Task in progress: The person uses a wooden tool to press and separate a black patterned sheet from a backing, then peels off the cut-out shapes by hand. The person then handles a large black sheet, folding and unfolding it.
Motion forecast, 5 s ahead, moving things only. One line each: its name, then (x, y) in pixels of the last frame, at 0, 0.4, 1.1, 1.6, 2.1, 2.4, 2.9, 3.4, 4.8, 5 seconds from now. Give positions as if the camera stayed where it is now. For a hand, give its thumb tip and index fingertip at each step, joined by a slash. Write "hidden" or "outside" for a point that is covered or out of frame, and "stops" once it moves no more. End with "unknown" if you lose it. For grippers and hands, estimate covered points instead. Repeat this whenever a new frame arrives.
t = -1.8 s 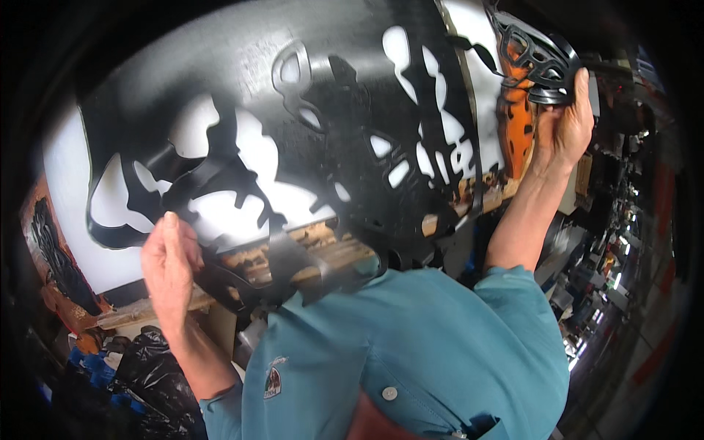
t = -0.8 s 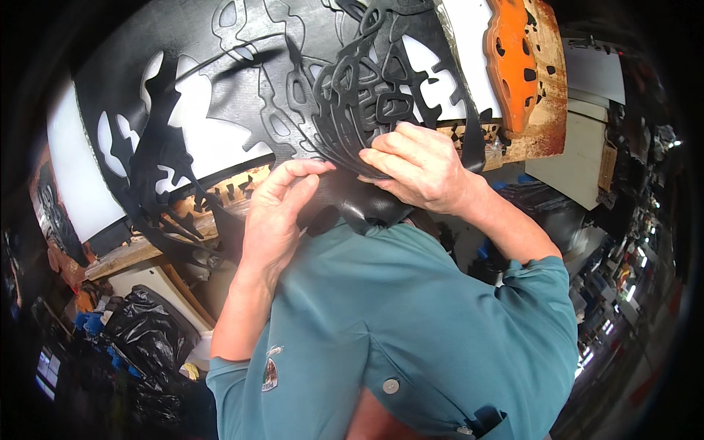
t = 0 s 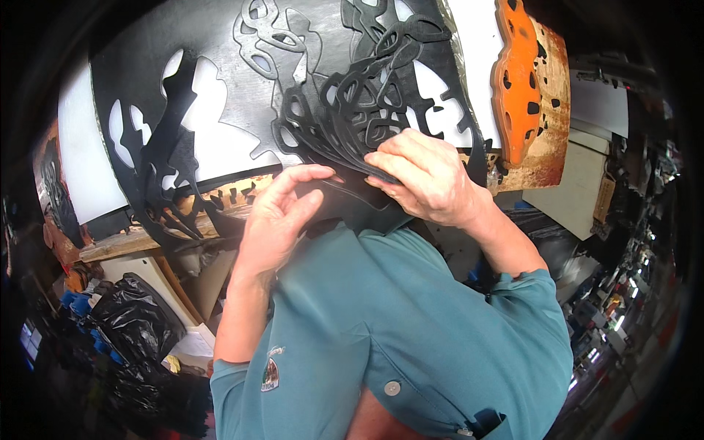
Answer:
bunch of black cut-out pieces: (352, 115) (348, 124) (380, 100) (393, 89) (368, 88) (378, 88) (378, 80) (392, 84) (359, 92) (370, 85)
large black sheet: (248, 93) (248, 93) (248, 93) (248, 93) (248, 93) (248, 93) (248, 93) (257, 87) (255, 75) (255, 75)
left hand: (318, 193)/(322, 170) (308, 185)/(306, 173) (411, 154)/(374, 126) (410, 135)/(383, 111) (353, 124)/(346, 116) (356, 128)/(348, 128) (351, 84)/(349, 108) (174, 91)/(196, 120) (332, 127)/(342, 125) (318, 130)/(333, 126)
right hand: (368, 178)/(373, 161) (364, 188)/(371, 168) (421, 97)/(404, 111) (435, 103)/(411, 122) (399, 98)/(372, 114) (419, 88)/(385, 103) (413, 76)/(387, 97) (469, 83)/(433, 80) (374, 122)/(356, 105) (388, 110)/(368, 98)

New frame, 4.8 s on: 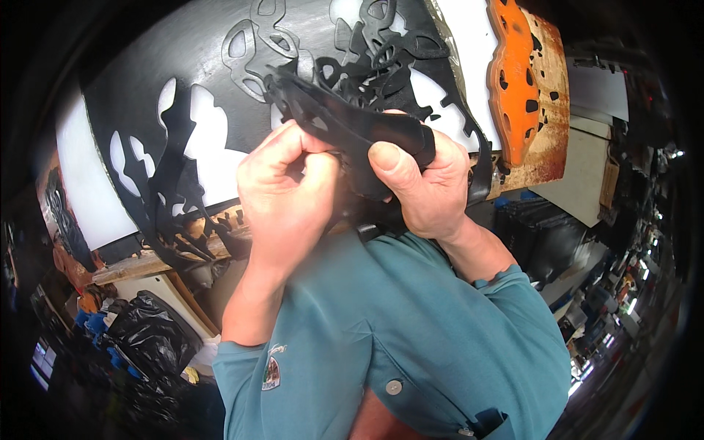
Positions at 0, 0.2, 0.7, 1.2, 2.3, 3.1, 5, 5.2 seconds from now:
bunch of black cut-out pieces: (352, 115) (363, 108) (362, 94) (551, 52) (256, 263) (159, 251) (147, 225) (153, 223)
large black sheet: (248, 110) (248, 110) (245, 109) (262, 94) (248, 80) stops
left hand: (329, 151)/(339, 149) (316, 156)/(330, 152) (308, 165)/(303, 181) (231, 204)/(239, 227) (241, 311)/(249, 283) (151, 298)/(149, 275) (139, 269)/(128, 246) (130, 262)/(122, 241)
right hand: (369, 149)/(351, 131) (382, 134)/(361, 121) (423, 96)/(401, 106) (608, 90)/(596, 78) (338, 150)/(337, 138) (289, 160)/(277, 149) (119, 236)/(115, 238) (146, 277)/(137, 272)

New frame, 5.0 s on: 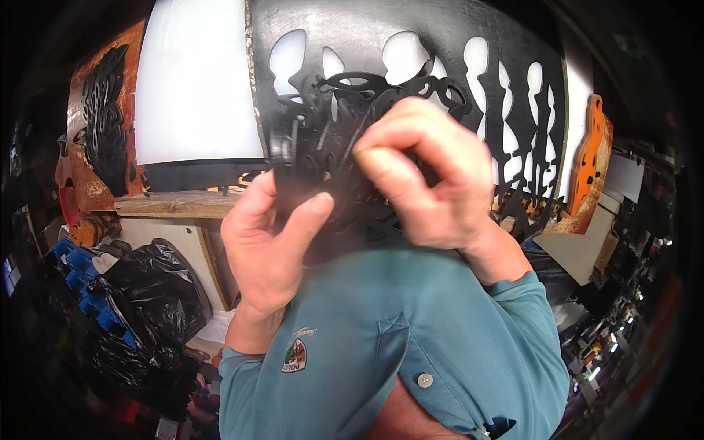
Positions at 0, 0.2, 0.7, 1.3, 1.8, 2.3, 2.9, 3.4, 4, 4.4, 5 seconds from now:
bunch of black cut-out pieces: (336, 154) (336, 156) (335, 143) (326, 156) (320, 154) (183, 70) (74, 133) (103, 114) stops
orange wooden cutting die: (590, 156) (590, 156) (590, 156) (590, 156) (590, 156) (590, 156) (590, 156) (590, 156) (590, 156) (584, 142) (632, 190)
large black sheet: (424, 71) (424, 71) (424, 71) (424, 71) (424, 71) (430, 69) (408, 54) (418, 55) (421, 71) stops
left hand: (322, 203)/(313, 167) (307, 190)/(291, 157) (326, 209)/(309, 178) (265, 174)/(263, 145) (243, 171)/(245, 145) (85, 41)/outside (61, 146)/(61, 144) (106, 170)/(104, 171) (476, 115)/(468, 69) (477, 138)/(474, 92) (444, 71)/(404, 48)
right hand: (378, 147)/(375, 145) (384, 216)/(393, 205) (353, 206)/(347, 162) (444, 147)/(441, 160) (368, 231)/(364, 190) (400, 116)/(393, 112) (400, 112)/(398, 112) (404, 107)/(401, 106) (556, 151)/(582, 147) (554, 171)/(587, 162) (630, 238)/(622, 184)

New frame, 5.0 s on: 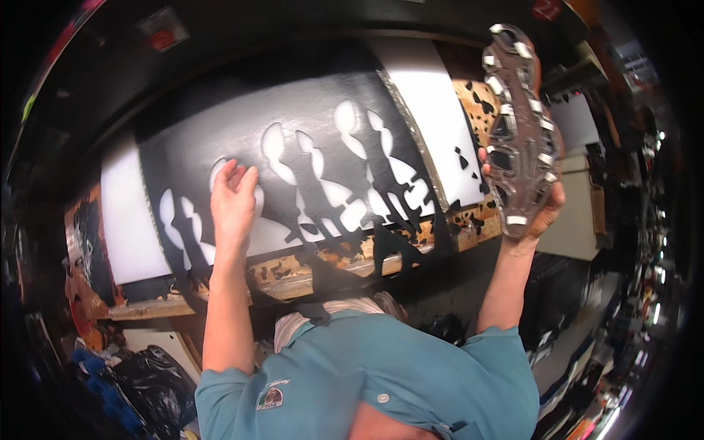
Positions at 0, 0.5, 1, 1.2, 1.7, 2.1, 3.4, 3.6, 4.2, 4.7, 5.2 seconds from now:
orange wooden cutting die: (520, 132) (476, 128) (440, 123) (439, 118) (340, 146) (233, 161) (199, 177) (195, 178) (215, 200) hidden hidden
large black sheet: (292, 159) (282, 173) (292, 173) (283, 175) (288, 181) (275, 180) (292, 197) stops
left hand: (253, 170)/(236, 164) (265, 176)/(258, 168) (264, 184)/(262, 177) (269, 186)/(268, 181) (285, 272)/(282, 252) (185, 209)/(162, 195) (150, 164)/(142, 153) (146, 178)/(140, 165) (232, 264)/(231, 280) (227, 258)/(227, 272) (235, 260)/(234, 262)
right hand: (552, 186)/(515, 136) (507, 137)/(471, 126) (431, 181)/(456, 132) (433, 178)/(454, 131) (363, 223)/(374, 149) (274, 231)/(262, 158) (251, 207)/(228, 155) (254, 214)/(237, 154) (286, 191)/(288, 170) (454, 130)/(451, 137) (351, 229)/(363, 235)

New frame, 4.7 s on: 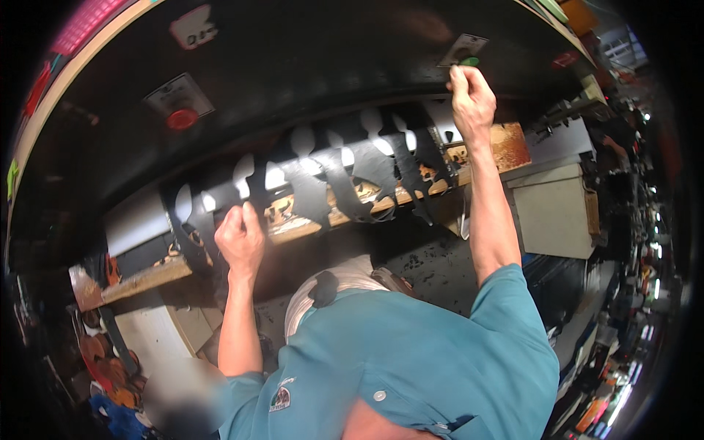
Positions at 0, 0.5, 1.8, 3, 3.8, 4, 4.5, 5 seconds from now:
orange wooden cutting die: hidden hidden (218, 120) (319, 75) (299, 88) (299, 89) (298, 92) (305, 87)
left hand: (246, 205)/(244, 223) (257, 203)/(254, 208) (211, 155)/(194, 137) (197, 133)/(188, 117) (219, 96)/(215, 79) (220, 96)/(215, 78) (216, 102)/(218, 81) (211, 113)/(211, 95)
right hand: (451, 70)/(449, 78) (372, 171)/(383, 175) (254, 156)/(235, 109) (368, 114)/(346, 69) (345, 119)/(349, 67) (345, 121)/(347, 69) (352, 121)/(355, 72) (362, 114)/(371, 78)

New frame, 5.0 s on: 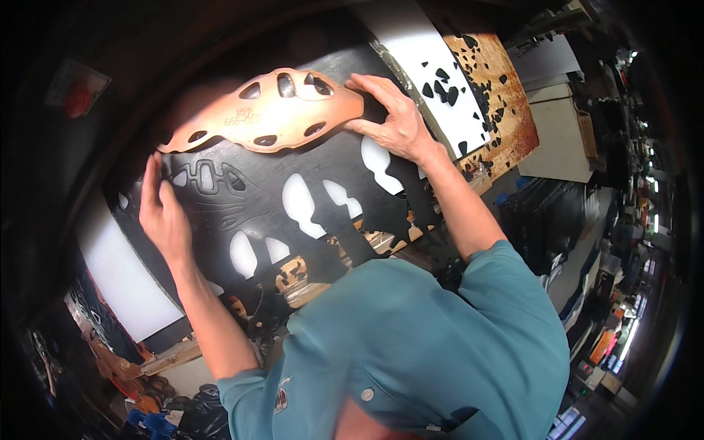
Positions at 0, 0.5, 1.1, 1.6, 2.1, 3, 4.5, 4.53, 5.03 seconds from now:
orange wooden cutting die: (264, 110) (304, 122) hidden hidden hidden (235, 91) (386, 76) stops
left hand: (162, 183)/(154, 158) (319, 257)/(319, 255) (314, 255)/(314, 258) (317, 251)/(302, 255) (325, 259)/(312, 263) (223, 176)/(190, 158) (230, 255)/(244, 236) (230, 254)/(245, 237) (236, 246)/(246, 239)
right hand: (346, 129)/(350, 76) (363, 102)/(369, 77) (432, 151)/(436, 156) (430, 157)/(438, 162) (447, 156)/(450, 162) (326, 133)/(287, 72) (407, 124)/(410, 85) (392, 133)/(389, 96) (277, 213)/(243, 188)

